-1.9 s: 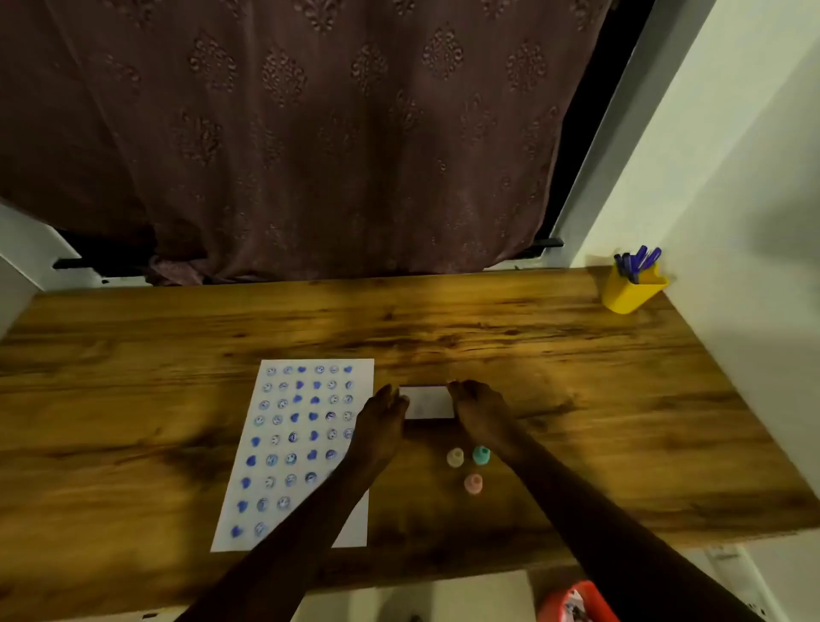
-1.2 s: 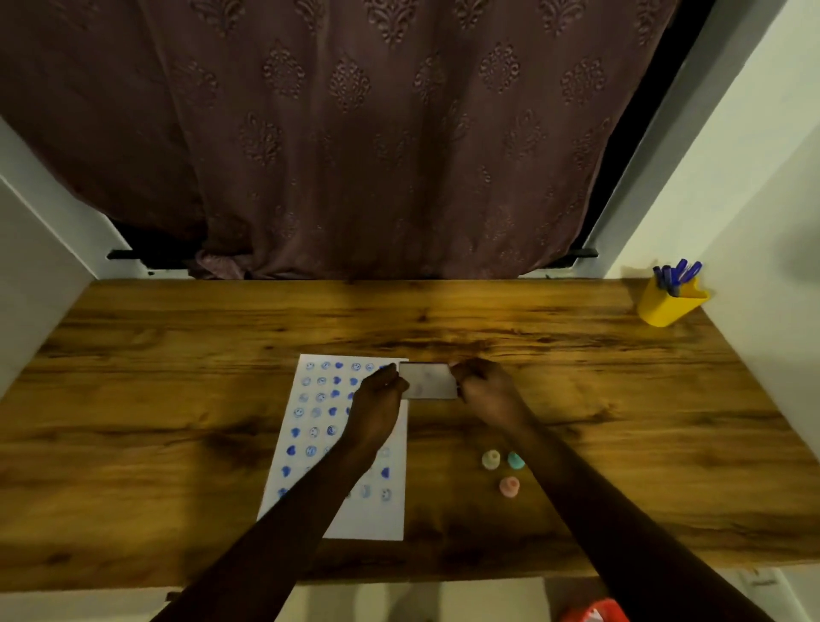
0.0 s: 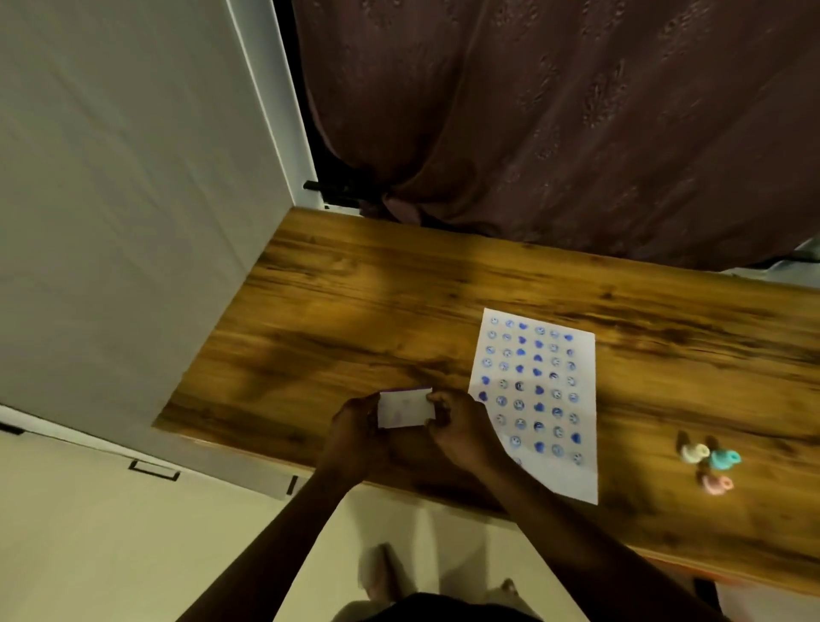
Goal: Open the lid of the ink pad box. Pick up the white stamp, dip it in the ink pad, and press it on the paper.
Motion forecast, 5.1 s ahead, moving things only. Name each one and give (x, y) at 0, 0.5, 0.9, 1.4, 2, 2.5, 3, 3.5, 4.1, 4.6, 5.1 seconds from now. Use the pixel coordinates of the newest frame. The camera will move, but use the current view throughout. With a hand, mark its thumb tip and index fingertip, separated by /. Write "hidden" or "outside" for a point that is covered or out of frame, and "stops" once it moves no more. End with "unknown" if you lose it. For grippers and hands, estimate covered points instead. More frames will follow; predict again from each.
ink pad box with white lid: (405, 408) (412, 409) (416, 406) (410, 397) (406, 394) (407, 395) (403, 390) stops
white stamp: (693, 453) (693, 453) (693, 453) (693, 453) (693, 453) (693, 453) (693, 453) (688, 447) (682, 440) (594, 412) (513, 407)
left hand: (395, 434)/(383, 400) (393, 431)/(400, 393) (398, 419)/(404, 393) (394, 371)/(404, 365) (393, 368)/(400, 357) (387, 365)/(400, 355) (474, 391)/(480, 378) (596, 429)/(599, 414) (613, 434)/(609, 417) (591, 420)/(593, 392) (512, 413)/(517, 390)
right hand: (425, 422)/(429, 396) (431, 427)/(436, 386) (428, 420)/(444, 380) (426, 410)/(442, 379) (428, 407)/(437, 381) (428, 406)/(438, 389) (522, 406)/(524, 391) (680, 446)/(688, 422) (690, 438)/(687, 437) (609, 397)/(600, 397) (519, 389)/(513, 415)

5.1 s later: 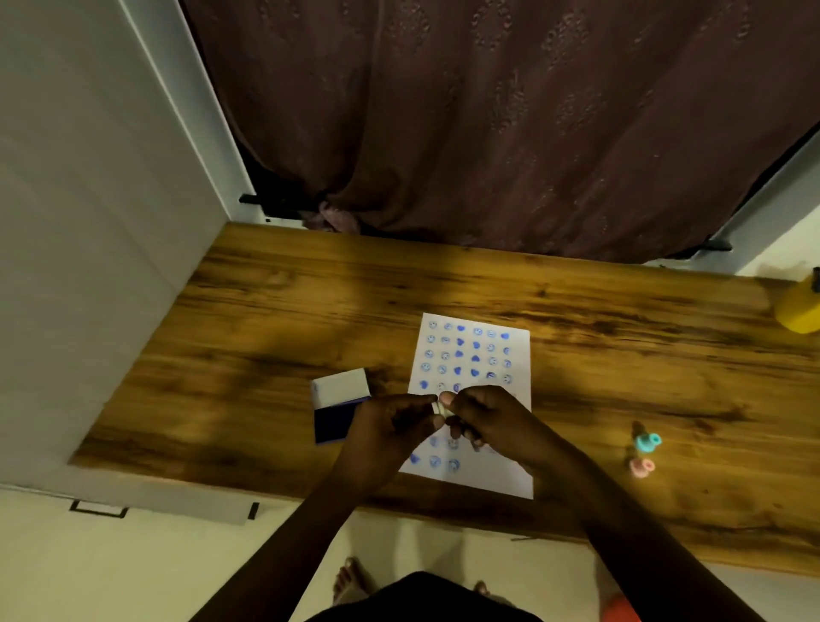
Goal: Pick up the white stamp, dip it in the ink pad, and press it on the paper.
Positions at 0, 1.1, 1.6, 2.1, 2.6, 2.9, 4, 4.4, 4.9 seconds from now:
white stamp: (442, 409) (353, 417) (354, 419) (412, 407) (480, 463) (478, 464) (513, 432) (534, 435) (563, 449)
white stamp cap: hidden (306, 401) (314, 395) (351, 409) (413, 443) (417, 440) (473, 427) (516, 430) hidden
left hand: (437, 416)/(441, 393) (310, 411)/(306, 387) (319, 403)/(316, 384) (358, 419)/(354, 401) (419, 455)/(419, 440) (423, 449)/(421, 434) (475, 444)/(476, 418) (515, 442)/(527, 414) (553, 459)/(557, 434)
right hand: (444, 391)/(441, 417) (352, 422)/(353, 402) (361, 420)/(360, 405) (409, 413)/(414, 406) (475, 466)/(480, 458) (469, 470)/(475, 453) (516, 438)/(512, 426) (533, 442)/(526, 429) (565, 446)/(558, 451)

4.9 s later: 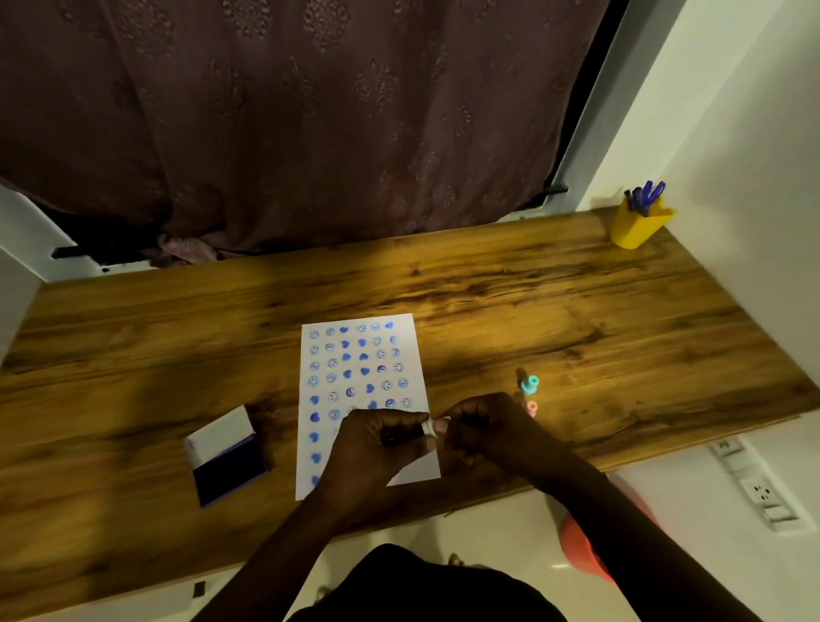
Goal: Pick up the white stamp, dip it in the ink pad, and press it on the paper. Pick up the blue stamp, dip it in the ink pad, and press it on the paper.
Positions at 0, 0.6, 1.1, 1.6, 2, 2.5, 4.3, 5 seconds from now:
white stamp: (434, 427) (468, 400) stops
blue stamp: (529, 385) (529, 385) (520, 376) (510, 366) (418, 402) (351, 419) hidden (362, 436)
blue stamp cap: hidden hidden hidden hidden hidden hidden (166, 466) (254, 459)
left hand: (433, 437)/(431, 412) (434, 422)/(429, 405) (434, 424)/(432, 408) (428, 421)/(424, 404) (410, 410)/(404, 383) (348, 433)/(337, 398) (172, 479)/(168, 456) (271, 468)/(252, 450)
right hand: (438, 422)/(437, 427) (467, 400)/(470, 392) (513, 375)/(521, 351) (514, 358)/(527, 366) (418, 387)/(418, 392) (349, 406)/(351, 416) (233, 450)/(237, 461) (351, 445)/(359, 443)

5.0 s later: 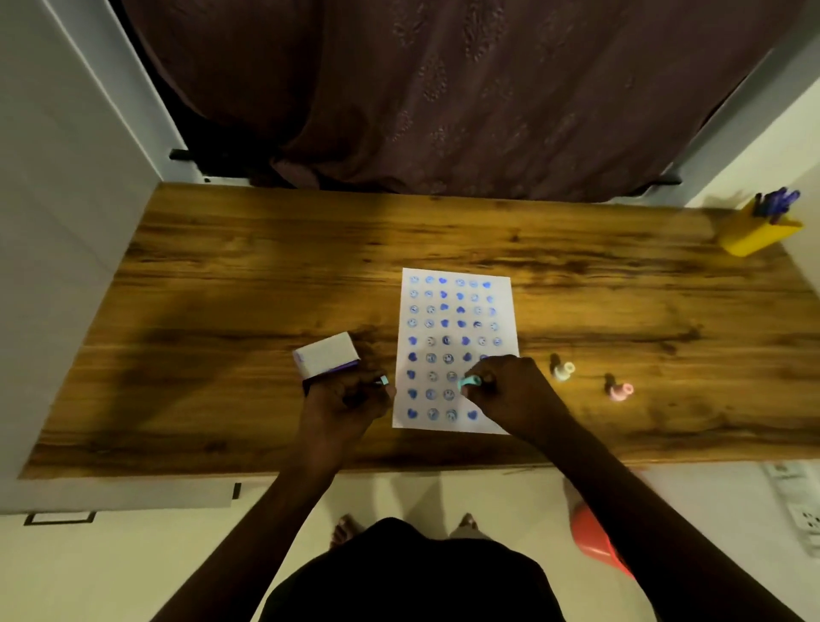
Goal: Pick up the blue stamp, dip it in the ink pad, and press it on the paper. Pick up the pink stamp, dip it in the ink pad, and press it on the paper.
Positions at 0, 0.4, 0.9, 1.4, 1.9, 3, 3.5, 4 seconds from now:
blue stamp: (470, 382) (492, 411) (486, 415) (494, 411) (537, 391) (546, 363) (610, 352) (589, 366)
blue stamp cap: (383, 380) (410, 377) (414, 370) (426, 369) (509, 389) hidden hidden hidden
left hand: (393, 392)/(388, 371) (416, 389)/(412, 374) (422, 380)/(417, 365) (437, 380)/(430, 361) (512, 404)/(517, 375) (546, 375)/(550, 343) (472, 344)/(476, 329) (479, 341)/(479, 331)
right hand: (463, 387)/(468, 387) (485, 417)/(492, 404) (481, 423)/(489, 407) (487, 410)/(498, 403) (548, 400)/(538, 387) (559, 349)/(542, 365) (618, 354)/(610, 341) (594, 366)/(585, 353)

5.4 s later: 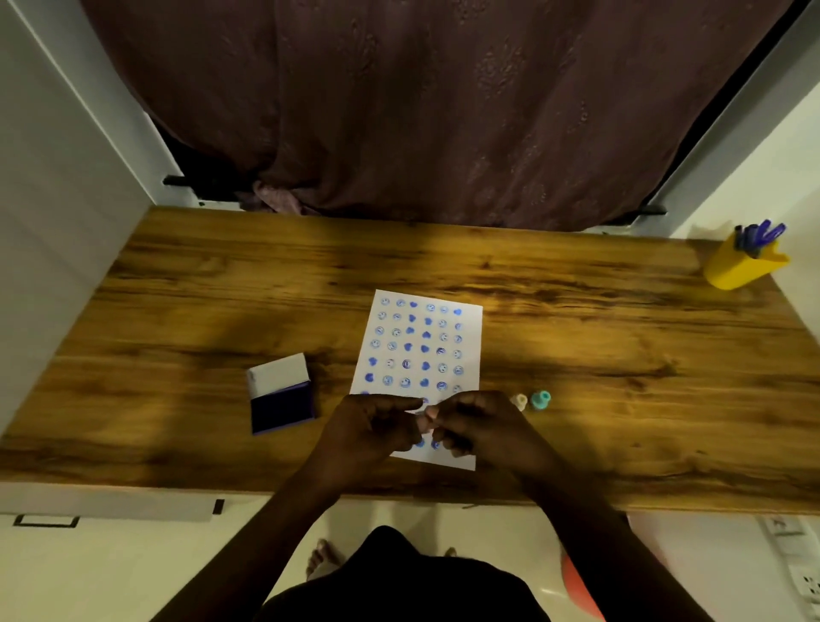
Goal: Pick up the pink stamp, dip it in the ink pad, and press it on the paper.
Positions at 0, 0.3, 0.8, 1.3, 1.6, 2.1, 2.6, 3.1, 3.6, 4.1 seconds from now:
pink stamp: (429, 414) (400, 412) (357, 408) (316, 402) (301, 403) (293, 405) (307, 398) (472, 443) (461, 449) (459, 449)
pink stamp cap: hidden hidden hidden (229, 390) (207, 393) (221, 386) (261, 393) (343, 411) (356, 407) (366, 403)
left hand: (421, 426)/(423, 400) (396, 421)/(398, 397) (344, 420)/(349, 396) (232, 403)/(231, 381) (215, 406)/(213, 385) (226, 397)/(225, 381) (267, 407)/(264, 385) (352, 425)/(348, 403) (363, 419)/(359, 401) (374, 417)/(371, 400)
right hand: (428, 409)/(429, 420) (394, 395)/(397, 412) (347, 399)/(353, 411) (298, 397)/(309, 393) (288, 396)/(298, 388) (297, 409)/(296, 410) (295, 396)/(301, 398) (471, 436)/(472, 451) (453, 448)/(458, 440) (453, 448)/(458, 440)

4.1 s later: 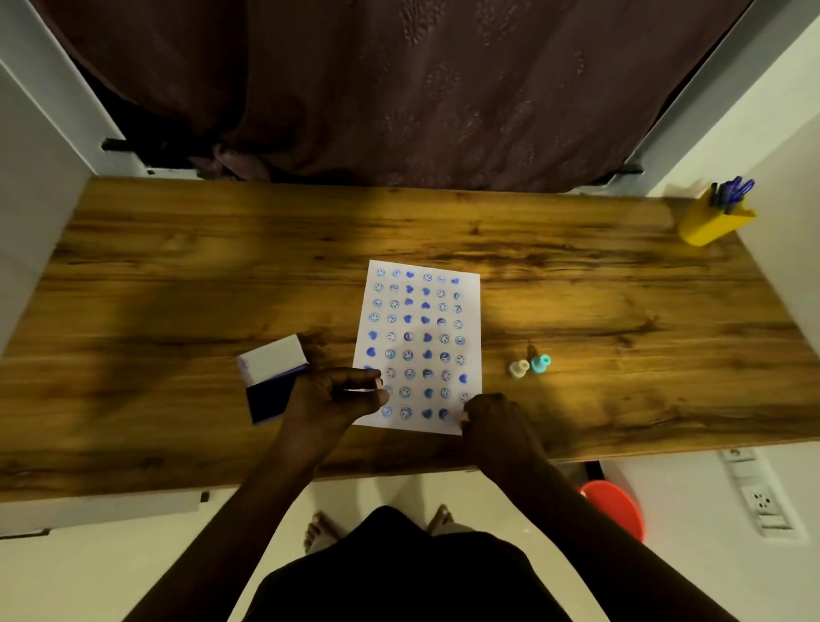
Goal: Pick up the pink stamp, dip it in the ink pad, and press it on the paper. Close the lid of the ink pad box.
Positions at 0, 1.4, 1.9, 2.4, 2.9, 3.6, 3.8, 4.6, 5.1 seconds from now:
ink pad box with white lid: (273, 376) (273, 376) (273, 376) (273, 376) (273, 376) (273, 376) (273, 376) (276, 376) (281, 397)
pink stamp: (465, 417) (542, 421) (560, 401) (547, 390) stops
left hand: (388, 395)/(384, 378) (536, 424)/(538, 406) (540, 417)/(529, 396) (472, 401)/(465, 388) (402, 384)/(400, 374) (227, 386)/(236, 379) (233, 390)/(229, 386) (231, 387)/(239, 377) (231, 398)/(243, 390)
right hand: (462, 417)/(465, 409) (548, 427)/(536, 409) (560, 394)/(563, 399) (547, 385)/(547, 374) (488, 350)/(483, 349) (308, 349)/(314, 351) (297, 349)/(301, 350) (307, 359)/(303, 348) (309, 376)/(301, 366)

